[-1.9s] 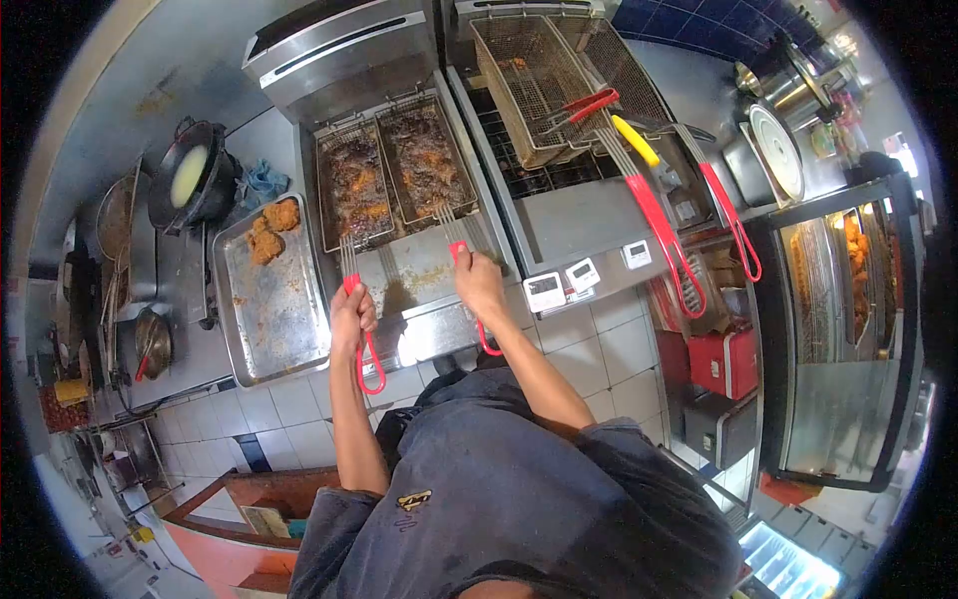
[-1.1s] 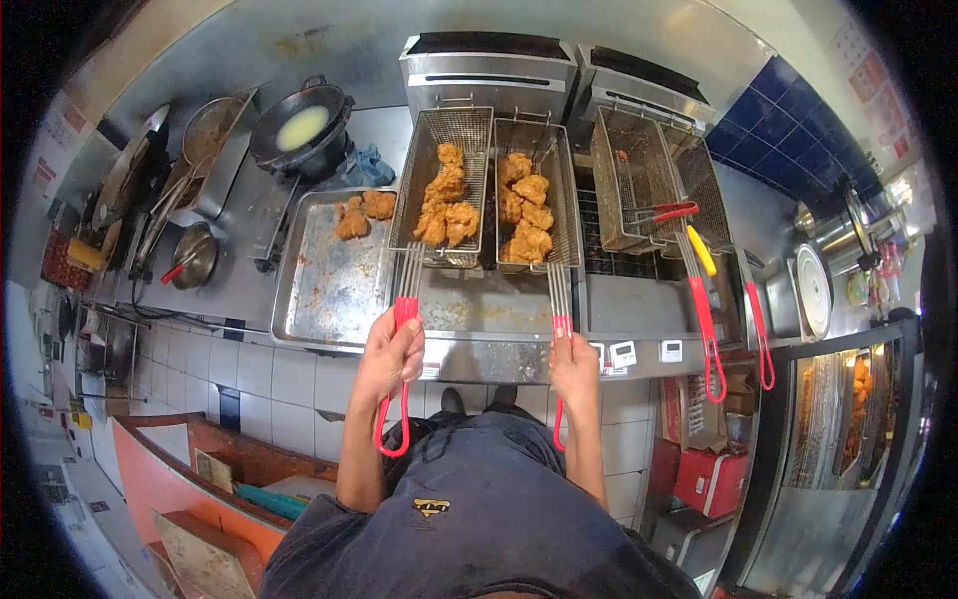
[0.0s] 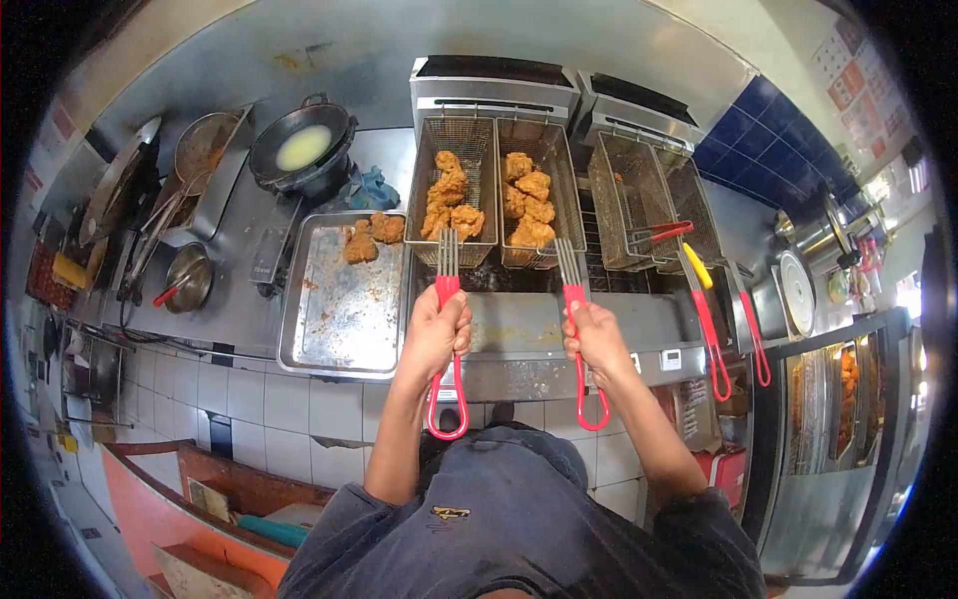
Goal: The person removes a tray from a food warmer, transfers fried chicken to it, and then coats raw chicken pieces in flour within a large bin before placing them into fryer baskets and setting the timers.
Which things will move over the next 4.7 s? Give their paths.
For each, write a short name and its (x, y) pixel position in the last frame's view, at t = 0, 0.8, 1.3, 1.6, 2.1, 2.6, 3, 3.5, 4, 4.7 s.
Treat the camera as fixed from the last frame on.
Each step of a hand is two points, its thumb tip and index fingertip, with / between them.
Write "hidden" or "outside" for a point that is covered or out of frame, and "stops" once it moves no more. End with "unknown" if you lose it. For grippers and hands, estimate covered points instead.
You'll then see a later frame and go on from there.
left hand: (465, 291)/(457, 303) (381, 409)/(396, 403) (353, 447)/(358, 439) (362, 433)/(368, 426) (377, 410)/(383, 404) (421, 403)/(432, 401) (438, 400)/(447, 402) (445, 401)/(453, 404) (448, 401)/(455, 404) (409, 407)/(418, 402)
right hand: (576, 298)/(568, 312) (664, 170)/(670, 169) (661, 231)/(663, 225) (667, 223)/(676, 218) (675, 226)/(680, 224) (684, 231)/(684, 228) (707, 414)/(705, 417) (677, 376)/(678, 366) (681, 374)/(681, 366) (681, 221)/(682, 222)

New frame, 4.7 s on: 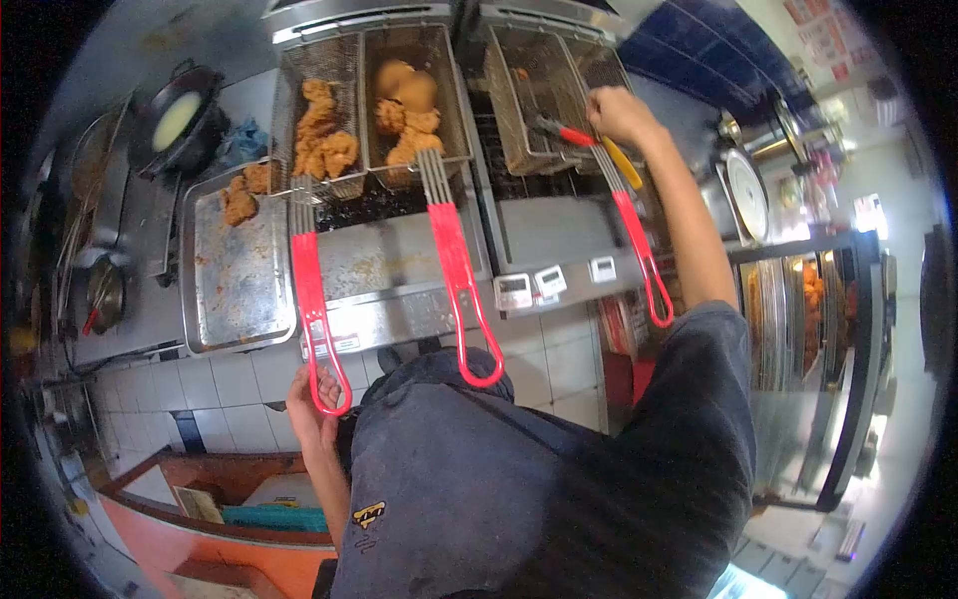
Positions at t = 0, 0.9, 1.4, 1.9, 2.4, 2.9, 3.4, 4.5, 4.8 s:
metal tongs with red grip: (561, 130) (558, 125) (634, 91) (642, 88) (661, 103) (645, 105) (634, 94) (641, 95) (653, 95)
left hand: (303, 371)/(312, 364) (288, 378)/(295, 371) (430, 363)/(432, 363) (597, 312)/(600, 288) (599, 306)/(597, 279) (567, 321)/(556, 291) (561, 318)/(552, 291) (575, 310)/(566, 282) (575, 305)/(566, 282)
right hand: (595, 111)/(596, 112) (583, 139)/(585, 124) (646, 122)/(661, 113) (667, 129)/(679, 121) (691, 136)/(700, 127) (671, 133)/(678, 123) (661, 130)/(665, 115) (662, 129)/(665, 116) (672, 128)/(670, 116)

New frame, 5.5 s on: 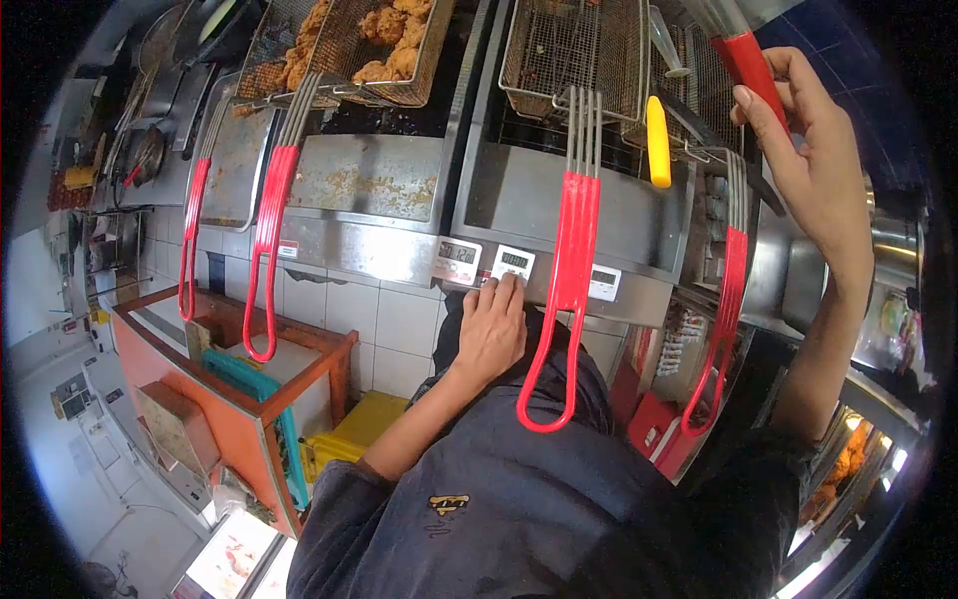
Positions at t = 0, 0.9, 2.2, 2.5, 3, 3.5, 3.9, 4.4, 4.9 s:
metal tongs with red grip: (737, 42) (734, 43) (720, 26) outside outside outside outside (279, 20) (280, 30)
left hand: (520, 316)/(518, 277) (512, 316)/(511, 274) (513, 318)/(508, 275) (449, 336)/(436, 306) (268, 339)/(266, 326) (214, 273)/(214, 263) (206, 227)/(209, 214) (184, 203)/(188, 193) (178, 196)/(182, 184)
right hand: (746, 96)/(748, 75) (746, 101)/(751, 85) (747, 103)/(756, 87) (658, 27)/(678, 10) outside outside (292, 11)/(304, 6) (287, 12)/(291, 4) (286, 29)/(291, 24)

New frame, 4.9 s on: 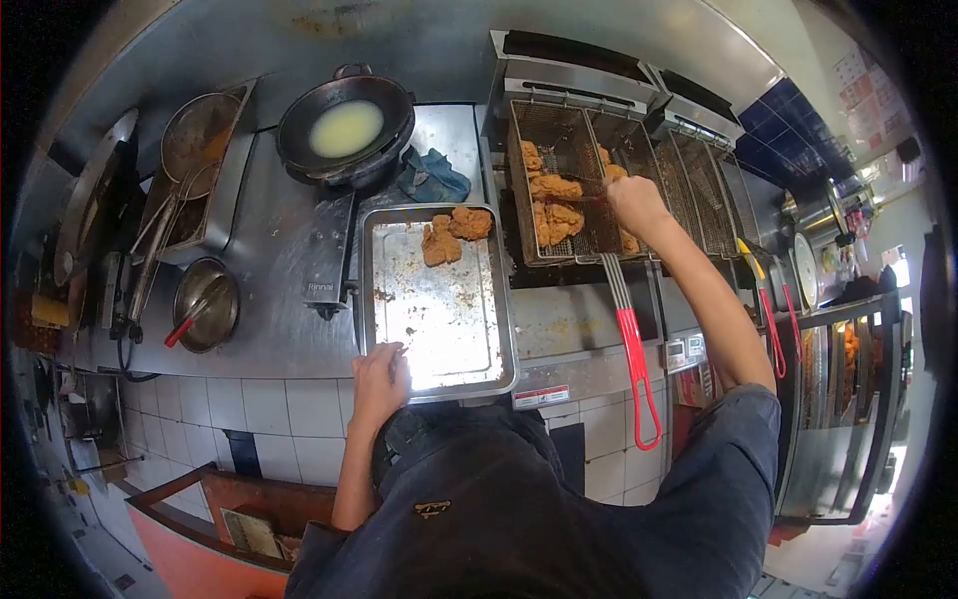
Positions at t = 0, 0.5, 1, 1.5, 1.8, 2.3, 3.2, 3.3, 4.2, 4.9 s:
metal tongs with red grip: (590, 192) (593, 194) (491, 270) (590, 152) (569, 170) (550, 164) (451, 287) (469, 269) (594, 227) (622, 181)
fried chicken piece: (555, 187) (551, 183) (464, 277) stops
fried chicken drumstick: (530, 156) (530, 156) (530, 156) (530, 156) (530, 156) (533, 151) (428, 276) stops
fried chicken piece: (564, 222) (564, 222) (564, 222) (564, 222) (564, 222) (564, 222) (564, 222) (564, 222) (562, 222) (592, 188)
left hand: (401, 363)/(400, 347) (385, 363)/(386, 354) (377, 367)/(377, 360) (380, 362)/(383, 355) (379, 364)/(379, 357) (376, 363)/(377, 355) (358, 362)/(359, 351) (358, 363)/(360, 352) (381, 360)/(385, 353) (390, 356)/(396, 351)
right hand: (616, 199)/(617, 194) (654, 220)/(642, 187) (531, 268)/(523, 252) (611, 184)/(618, 183) (592, 201)/(594, 198) (553, 188)/(572, 186) (463, 301)/(491, 288) (472, 289)/(499, 279) (597, 230)/(604, 234) (643, 205)/(640, 179)

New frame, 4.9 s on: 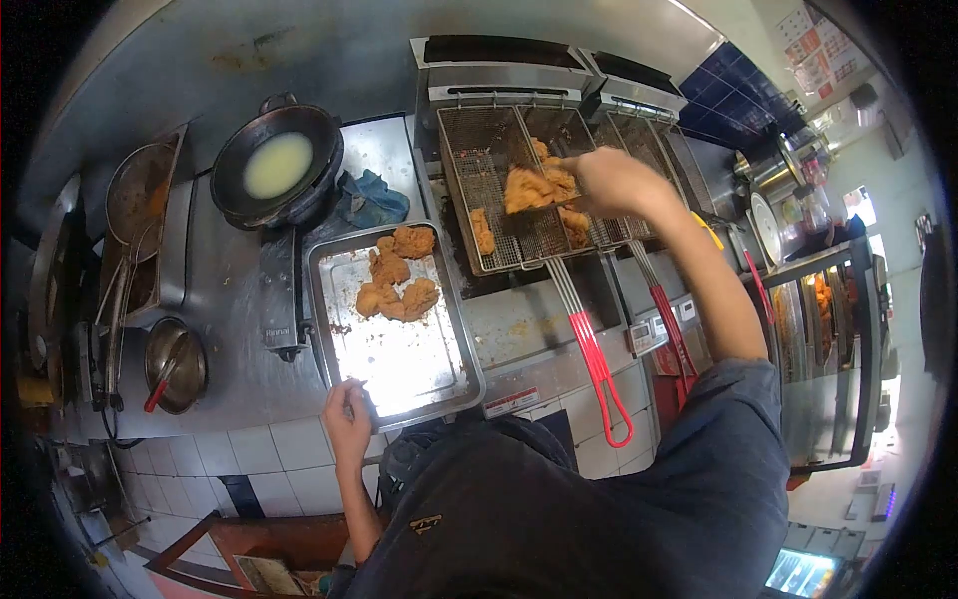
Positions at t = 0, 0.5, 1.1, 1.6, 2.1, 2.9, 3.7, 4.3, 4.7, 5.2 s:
metal tongs with red grip: (557, 183) (596, 192) (523, 220) (505, 225) (501, 223) (576, 160) (689, 201) stops
rectangular metal tray: (394, 326) (399, 324) (398, 325) (396, 326) (398, 325) (405, 326) (419, 323) (424, 324) (442, 316) (459, 318)
fried chicken piece: (528, 190) (570, 202) hidden hidden hidden (569, 205) stops
small fried chicken piece: (482, 232) (482, 232) (482, 232) (483, 221) (485, 212) (555, 148) stops
left hand: (354, 392)/(359, 386) (372, 384)/(376, 376) (373, 389)/(376, 381) (366, 392)/(368, 385) (380, 383)/(383, 376) (384, 384)/(386, 375) (409, 381)/(408, 372) (420, 388)/(418, 381) (441, 367)/(436, 361) (463, 364)/(455, 361)
right hand: (582, 205)/(576, 177) (626, 205)/(627, 198) (530, 231)/(548, 215) (519, 240)/(550, 230) (528, 229)/(543, 238) (586, 167)/(613, 181) (717, 200)/(718, 202) (726, 211)/(727, 202) (698, 331)/(698, 327) (689, 322)/(692, 319)

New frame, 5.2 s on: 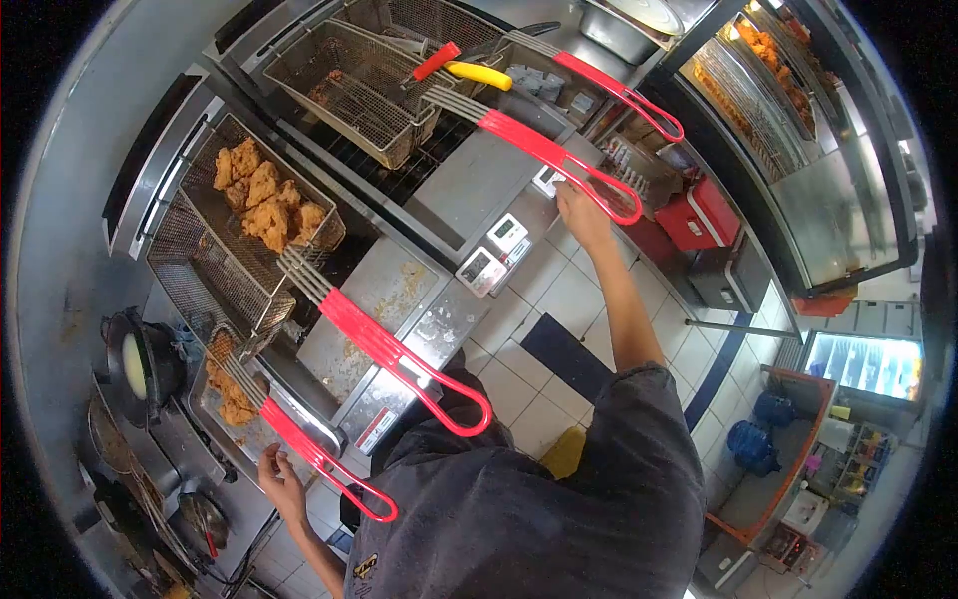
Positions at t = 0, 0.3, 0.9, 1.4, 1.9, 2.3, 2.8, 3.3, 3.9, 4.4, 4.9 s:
rectangular metal tray: (254, 416) (255, 413) (262, 423) (248, 440) (260, 436) (235, 493) (196, 589) (528, 67) outside outside outside
left hand: (278, 453)/(279, 448) (282, 447)/(280, 440) (259, 478)/(253, 469) (236, 478)/(232, 479) (252, 477)/(255, 478) (233, 525)/(229, 522) (165, 582)/(156, 571) (209, 209)/(222, 176) outside outside outside
right hand: (559, 194)/(563, 186) (559, 201)/(555, 190) (515, 301)/(521, 302) (326, 446)/(339, 438) (334, 435)/(343, 417) (311, 502)/(324, 494) outside (738, 145)/(703, 135) (735, 10)/(719, 6) outside outside

